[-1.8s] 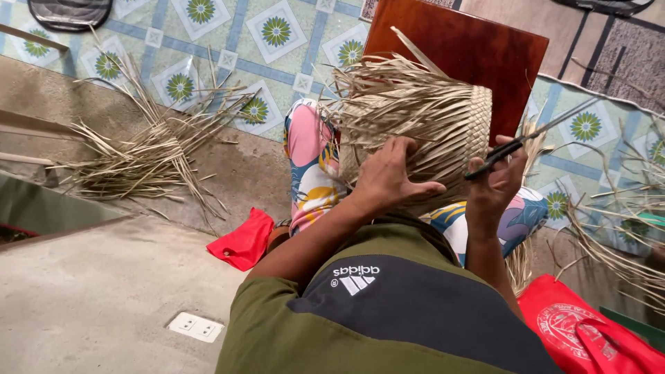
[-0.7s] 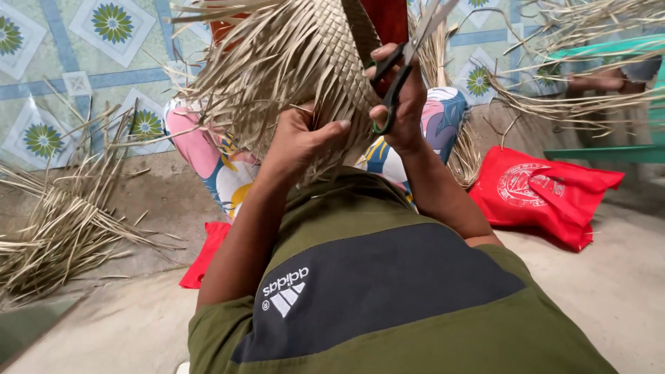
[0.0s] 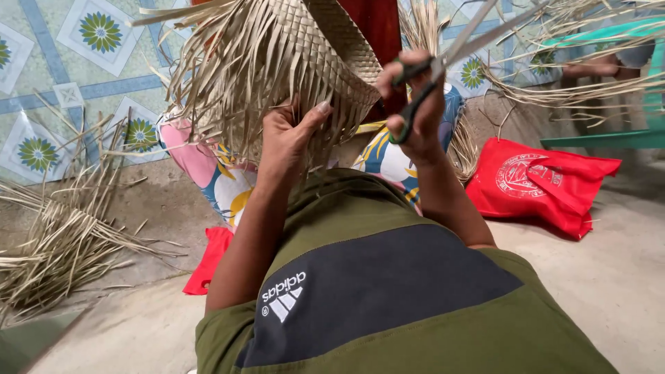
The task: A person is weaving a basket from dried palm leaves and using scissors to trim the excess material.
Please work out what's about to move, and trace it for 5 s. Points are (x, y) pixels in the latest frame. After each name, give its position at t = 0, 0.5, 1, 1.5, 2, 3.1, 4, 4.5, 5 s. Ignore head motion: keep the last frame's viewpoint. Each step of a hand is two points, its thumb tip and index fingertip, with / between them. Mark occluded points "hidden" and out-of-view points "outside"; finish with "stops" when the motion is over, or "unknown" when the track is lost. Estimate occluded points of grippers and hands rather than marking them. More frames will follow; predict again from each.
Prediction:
woven palm-leaf basket: (291, 68) (292, 66) (286, 68) (280, 68) (268, 79) (318, 73) (310, 77) (305, 79) (303, 78)
black-handled scissors: (439, 65) (377, 151) (463, 84) (367, 42) (366, 44) (427, 66) (422, 83) (415, 82) (409, 84)
left hand: (323, 110)/(325, 112) (326, 108)/(326, 110) (320, 112)/(320, 113) (294, 106)/(291, 96) (288, 172)/(294, 162) (338, 114)/(331, 100) (327, 122)/(319, 114) (319, 140)/(314, 128) (310, 142)/(309, 140)
right hand: (388, 122)/(398, 64) (401, 203)/(376, 177) (403, 141)/(416, 94) (328, 79)/(357, 43) (329, 77)/(355, 43) (377, 91)/(409, 66) (369, 104)/(402, 73) (363, 105)/(397, 75) (358, 107)/(391, 75)

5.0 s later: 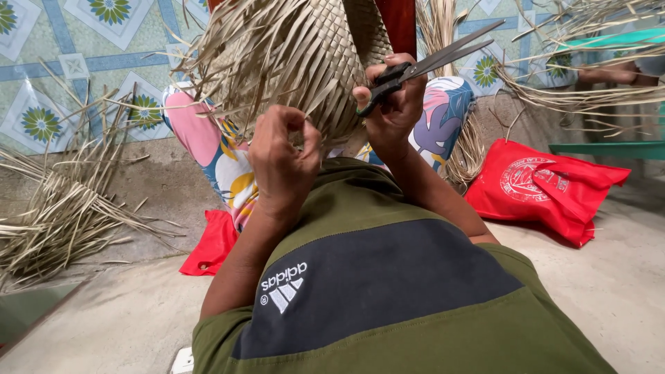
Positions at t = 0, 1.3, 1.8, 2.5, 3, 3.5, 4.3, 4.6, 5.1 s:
black-handled scissors: (412, 71) (404, 81) (402, 81) (423, 96) (382, 140) (377, 133) (356, 122) (355, 123) (359, 133)
left hand: (305, 125)/(304, 123) (320, 103)/(323, 103) (323, 108)/(320, 113) (323, 96)/(331, 99) (327, 100)/(338, 109) (335, 106)/(346, 115) stops
right hand: (357, 92)/(393, 60) (351, 96)/(384, 69) (348, 95)/(380, 68) (403, 145)/(406, 104) (407, 183)/(386, 158) (399, 176)/(379, 153) (363, 173)/(349, 144) (359, 176)/(348, 141) (367, 184)/(355, 150)

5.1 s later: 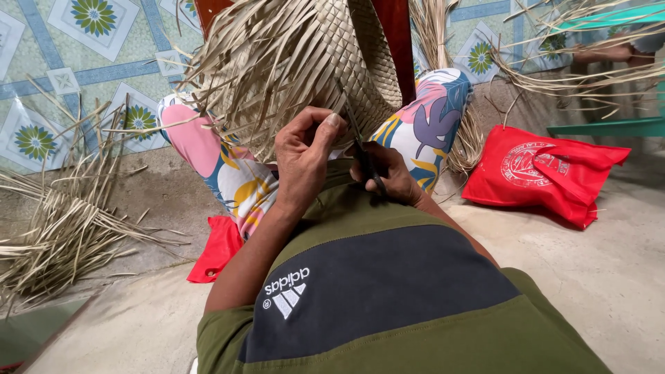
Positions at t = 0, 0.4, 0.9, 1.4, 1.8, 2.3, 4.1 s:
woven palm-leaf basket: (301, 66) (303, 66) (305, 66) (308, 65) (309, 63) (336, 36) (398, 84)
black-handled scissors: (356, 135) (355, 130) (355, 129) (353, 131) (350, 135) (496, 20) (536, 41)
left hand: (334, 115)/(346, 122) (336, 117)/(348, 124) (338, 118)/(349, 125) (336, 119)/(347, 126) (336, 118)/(347, 125) (308, 106)/(315, 107) unknown
right hand: (367, 186)/(353, 152) (363, 180)/(351, 143) (362, 179)/(345, 143) (357, 178)/(342, 141) (356, 170)/(345, 142) (471, 24)/outside (512, 39)/(535, 21)

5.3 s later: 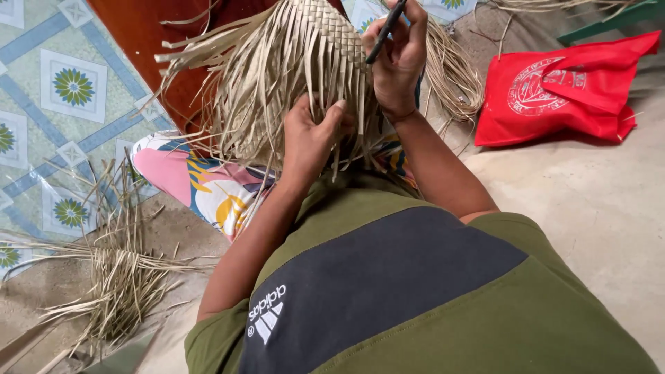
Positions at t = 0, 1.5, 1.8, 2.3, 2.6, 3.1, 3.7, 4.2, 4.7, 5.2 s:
black-handled scissors: (390, 23) (438, 29) (422, 97) (390, 129) (381, 125) (373, 118) (374, 119) stops
left hand: (343, 105)/(341, 105) (361, 98)/(365, 100) (354, 96)/(352, 100) (346, 96)/(345, 100) (347, 97)/(345, 102) (344, 99)/(343, 103) (345, 100)/(344, 104) stops
right hand: (361, 35)/(391, 3) (401, 57)/(424, 22) (438, 141)/(408, 113) (414, 165)/(395, 143) (403, 159)/(386, 135) (397, 152)/(383, 125) (393, 152)/(382, 127) (391, 159)/(380, 133) stops

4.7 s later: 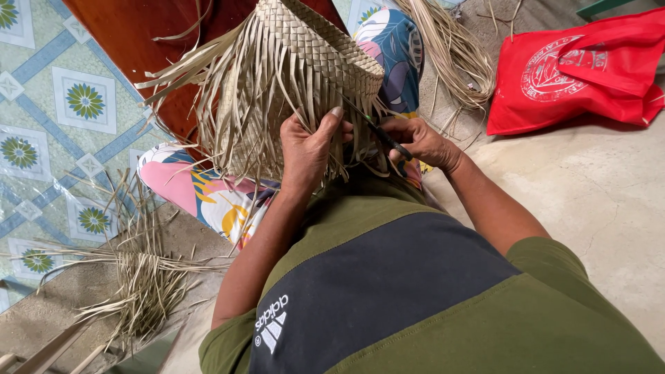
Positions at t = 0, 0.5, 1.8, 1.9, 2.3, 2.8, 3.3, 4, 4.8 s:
woven palm-leaf basket: (294, 88) (294, 89) (290, 87) (289, 88) (293, 88) (326, 100) (363, 104) (303, 75) (287, 67)
black-handled scissors: (372, 125) (372, 125) (379, 24) (328, 26) (344, 21) (453, 16) (524, 1) outside (366, 28)
left hand: (338, 110)/(337, 114) (338, 112)/(338, 116) (333, 137)/(334, 142) (336, 142)/(337, 144) (312, 201)/(311, 201) (30, 226)/(34, 230) outside outside (324, 129)/(299, 121)
right hand: (391, 159)/(379, 133) (389, 158)/(379, 136) (362, 29)/outside (316, 29)/(320, 15) (329, 20)/(332, 18) (425, 53)/(433, 14) (475, 69)/(477, 32) (392, 25)/outside (346, 41)/outside

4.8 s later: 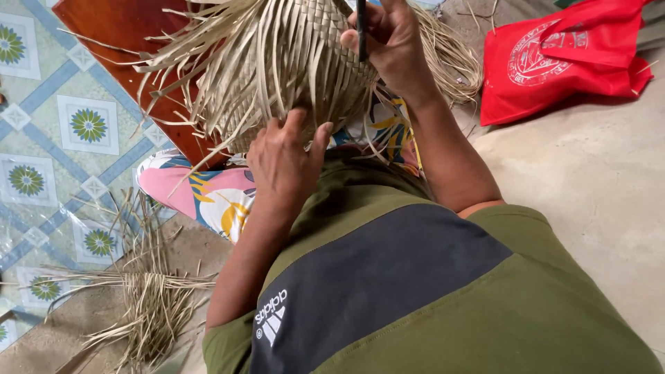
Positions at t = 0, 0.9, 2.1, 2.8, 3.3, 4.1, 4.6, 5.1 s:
woven palm-leaf basket: (286, 68) (292, 62) (279, 73) (268, 82) (270, 90) (271, 91) (275, 84) (270, 68)
black-handled scissors: (361, 26) (366, 23) (351, 21) (358, 27) (362, 28) (358, 31) (362, 27) (431, 10)
left hand: (325, 126)/(300, 119) (344, 103)/(331, 95) (321, 158)/(321, 133) (334, 121)/(312, 99) (341, 126)/(323, 118) (344, 119)/(346, 132) (341, 116)/(345, 122) (317, 98)/(319, 89)
right hand: (342, 39)/outside (344, 44)/outside (330, 53)/(346, 15) (336, 60)/(349, 20) (339, 62)/(353, 22) (336, 64)/(348, 20) (342, 59)/(352, 14) (386, 46)/(406, 6)

